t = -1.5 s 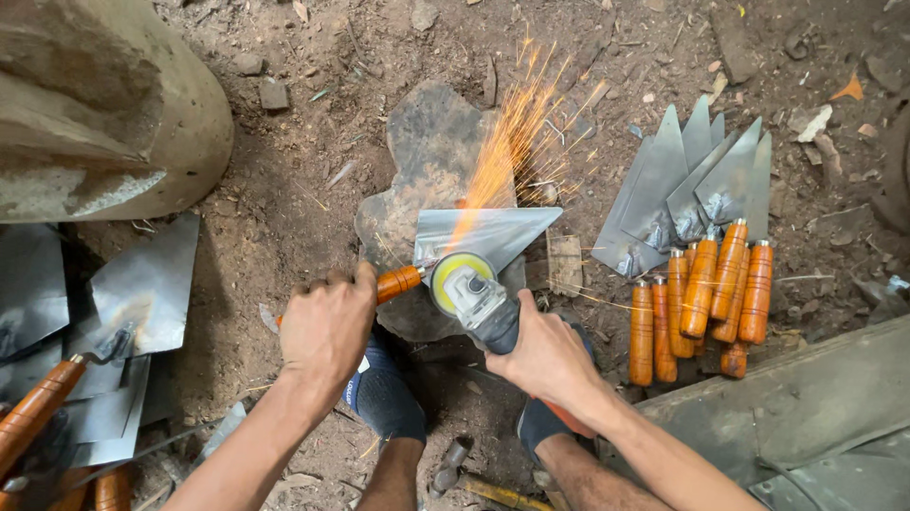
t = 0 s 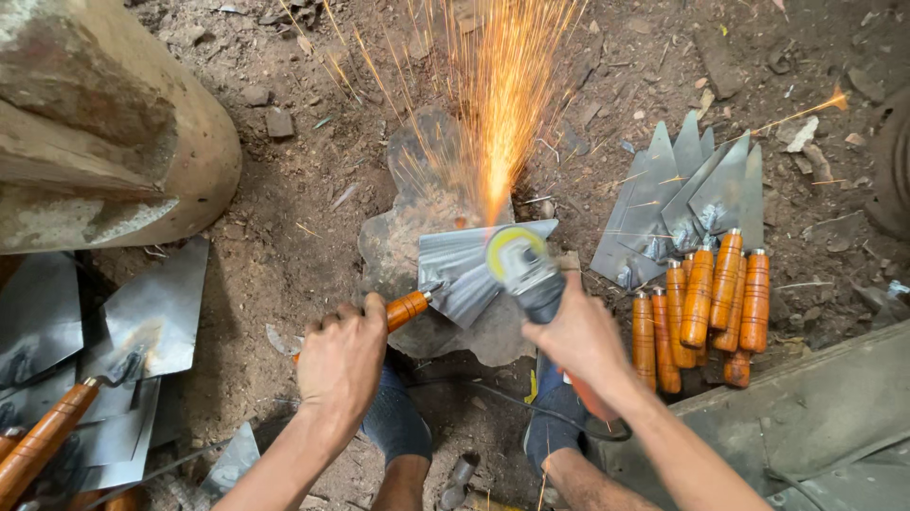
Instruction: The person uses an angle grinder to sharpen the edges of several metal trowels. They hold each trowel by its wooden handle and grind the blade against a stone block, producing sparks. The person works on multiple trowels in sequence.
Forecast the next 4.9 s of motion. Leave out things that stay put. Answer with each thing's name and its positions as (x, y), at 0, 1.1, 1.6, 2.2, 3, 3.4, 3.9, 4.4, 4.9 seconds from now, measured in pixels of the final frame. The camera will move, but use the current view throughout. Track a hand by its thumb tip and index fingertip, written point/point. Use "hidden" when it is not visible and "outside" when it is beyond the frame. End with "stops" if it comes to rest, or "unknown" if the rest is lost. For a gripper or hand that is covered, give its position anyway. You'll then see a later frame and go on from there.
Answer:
angle grinder with yellow disc: (540, 295) (664, 265) (594, 282) (537, 285) (514, 292) (516, 300) (520, 289) (504, 290) (498, 297)
pointed trowel with orange wooden handle: (444, 281) (457, 276) (466, 259) (446, 266) (434, 265) (431, 272) (439, 270) (429, 270) (426, 274)
left hand: (358, 323)/(358, 314) (374, 324)/(374, 306) (417, 308)/(382, 282) (397, 315)/(366, 288) stops
right hand: (532, 325)/(559, 289) (629, 266)/(644, 246) (572, 308)/(590, 267) (513, 317)/(537, 278) (497, 328)/(516, 288) (495, 330)/(513, 287) (495, 320)/(517, 276) (485, 319)/(507, 272) (484, 321)/(508, 273)

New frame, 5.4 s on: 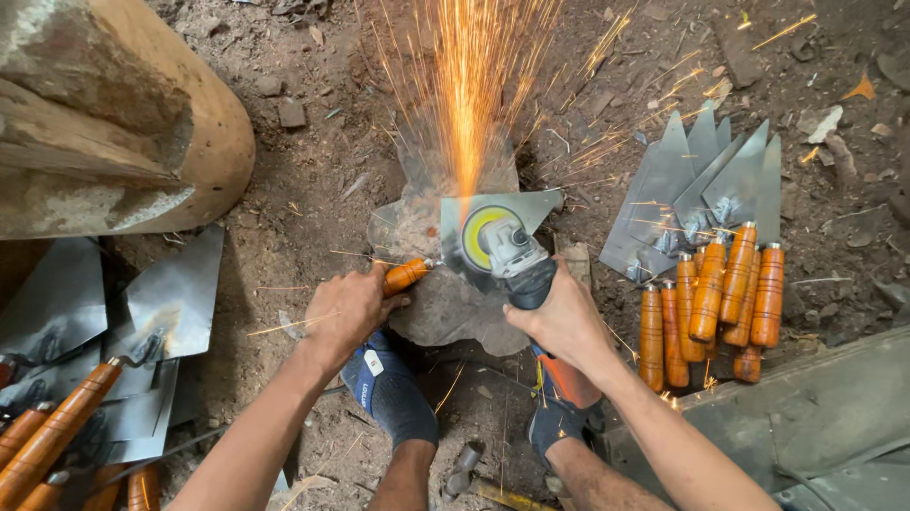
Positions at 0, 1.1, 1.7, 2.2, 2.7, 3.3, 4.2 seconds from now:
angle grinder with yellow disc: (530, 285) (604, 249) (499, 293) (604, 253) (482, 289) (585, 257) (595, 254)
pointed trowel with orange wooden handle: (446, 255) (441, 269) (425, 276) (436, 277) (419, 283) (433, 279) (434, 279)
left hand: (406, 302)/(378, 276) (399, 314)/(371, 282) (365, 317)/(355, 294) (365, 318)/(358, 292) (340, 313)/(353, 287) (352, 316)/(356, 293) (353, 319)/(356, 297)
right hand: (508, 313)/(538, 273) (580, 267)/(591, 245) (485, 323)/(510, 275) (576, 272)/(587, 250) (474, 319)/(499, 267) (561, 280)/(574, 259) (567, 275)/(577, 254)

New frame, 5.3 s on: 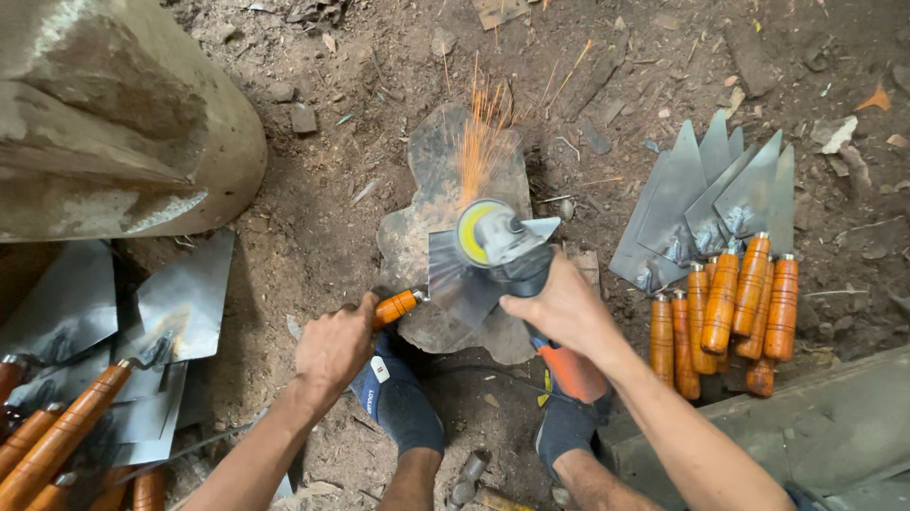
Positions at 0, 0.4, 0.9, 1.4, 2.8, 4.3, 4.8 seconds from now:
angle grinder with yellow disc: (528, 277) (552, 269) (645, 261) (584, 283) (538, 338) (576, 290) (572, 296)
left hand: (360, 322)/(366, 301) (362, 324)/(365, 303) (371, 318)/(363, 293) (354, 296)/(349, 288) (353, 301)/(359, 281) (356, 303)/(357, 285) (351, 305)/(353, 289)
right hand: (510, 301)/(526, 259) (531, 294)/(545, 257) (617, 275)/(624, 256) (566, 311)/(574, 284) (526, 368)/(541, 321) (554, 316)/(566, 285) (551, 321)/(563, 293)

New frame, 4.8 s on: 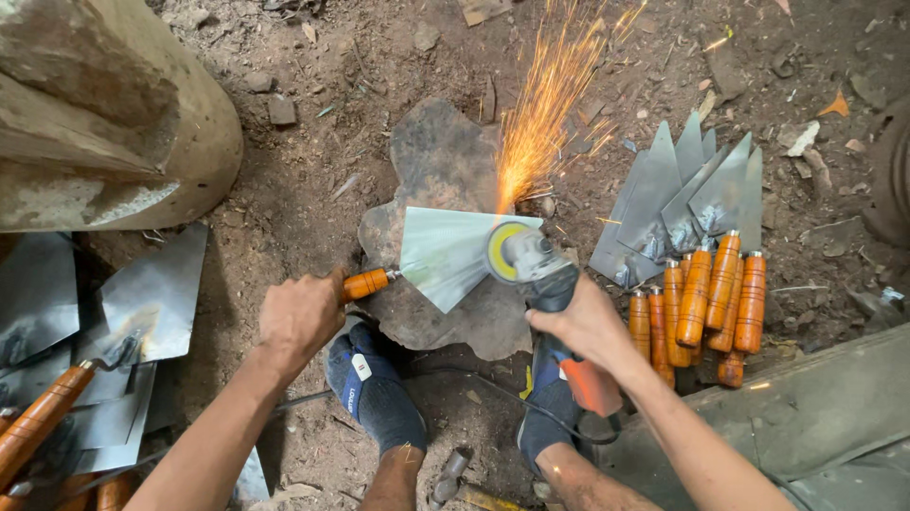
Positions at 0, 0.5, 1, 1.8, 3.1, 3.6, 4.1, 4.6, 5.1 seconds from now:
angle grinder with yellow disc: (552, 291) (498, 318) (588, 263) (540, 290) (556, 275) (586, 256) (664, 264) (655, 284) (604, 289)
pointed trowel with orange wooden handle: (419, 267) (414, 267) (422, 268) (426, 269) (426, 270) (428, 271) (389, 286) hidden hidden
left hand: (329, 302)/(332, 285) (327, 301)/(332, 288) (335, 309)/(339, 282) (325, 299)/(337, 284) (343, 308)/(346, 287) (338, 306)/(346, 280) (335, 322)/(331, 310) (312, 346)/(310, 321) (519, 359)/(560, 321)
right hand: (531, 316)/(542, 288) (491, 346)/(508, 305) (562, 284)/(572, 263) (518, 318)/(534, 281) (535, 302)/(559, 275) (564, 281)/(571, 262) (635, 271)/(640, 264) (629, 302)/(632, 279) (581, 313)/(587, 302)

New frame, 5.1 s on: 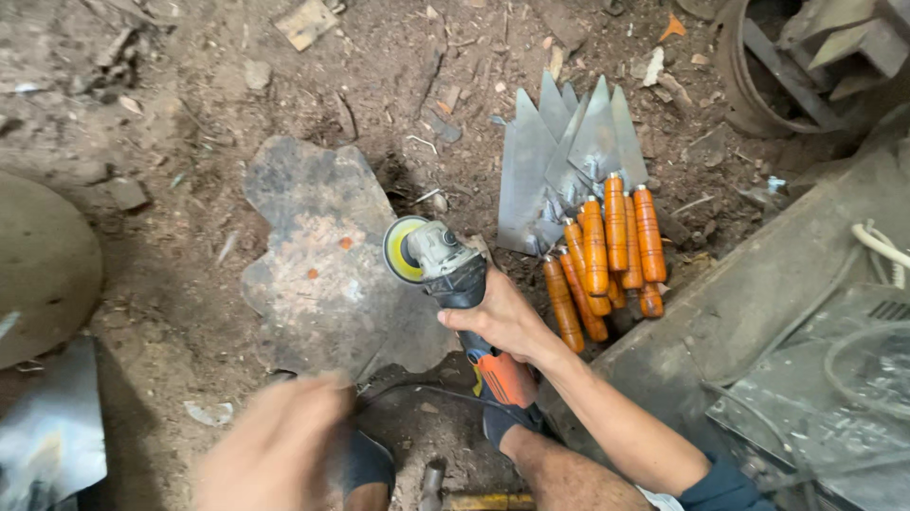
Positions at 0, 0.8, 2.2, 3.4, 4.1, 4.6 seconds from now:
angle grinder with yellow disc: (461, 288) (438, 299) (410, 328) (408, 296) (420, 324) (428, 290)
pointed trowel with orange wooden handle: (572, 189) (575, 184) (359, 279) (368, 279) (370, 280) (361, 262)
left hand: (348, 410)/(366, 362) (623, 255)/(582, 232) (399, 355)/(390, 351) (401, 360)/(392, 356) (407, 355)/(397, 354) (246, 312)/(248, 312)
right hand: (445, 320)/(450, 306) (419, 324)/(426, 293) (401, 358)/(430, 301) (401, 331)/(430, 266) (411, 349)/(441, 290) (417, 321)/(441, 272)

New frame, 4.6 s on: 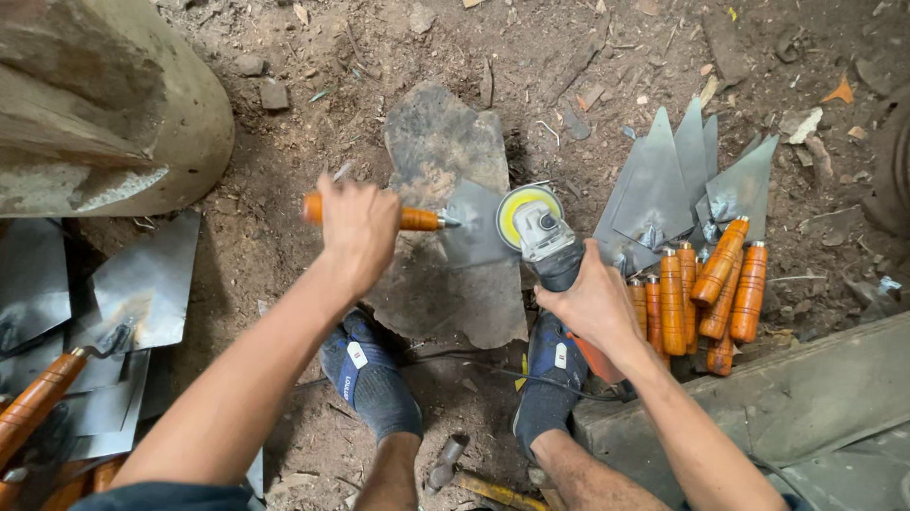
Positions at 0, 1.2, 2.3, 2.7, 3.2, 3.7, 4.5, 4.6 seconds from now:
angle grinder with yellow disc: (559, 265) (543, 255) (533, 229) (526, 228) (545, 241) (515, 296) (594, 255) (576, 267)
pointed trowel with orange wooden handle: (465, 221) (476, 227) (480, 222) (477, 222) (483, 225) (452, 270) stops
left hand: (378, 227)/(379, 228) (434, 178)/(425, 185) (426, 185)/(427, 187) (428, 190)/(427, 185) (413, 210)/(417, 210) (390, 320)/(390, 300) (391, 326)/(392, 309) (390, 327)/(390, 309)
right hand: (540, 290)/(575, 253) (532, 282)/(564, 239) (522, 258)/(561, 209) (519, 259)/(556, 209) (531, 271)/(575, 223) (504, 320)/(542, 273) (568, 277)/(611, 246) (553, 285)/(593, 255)

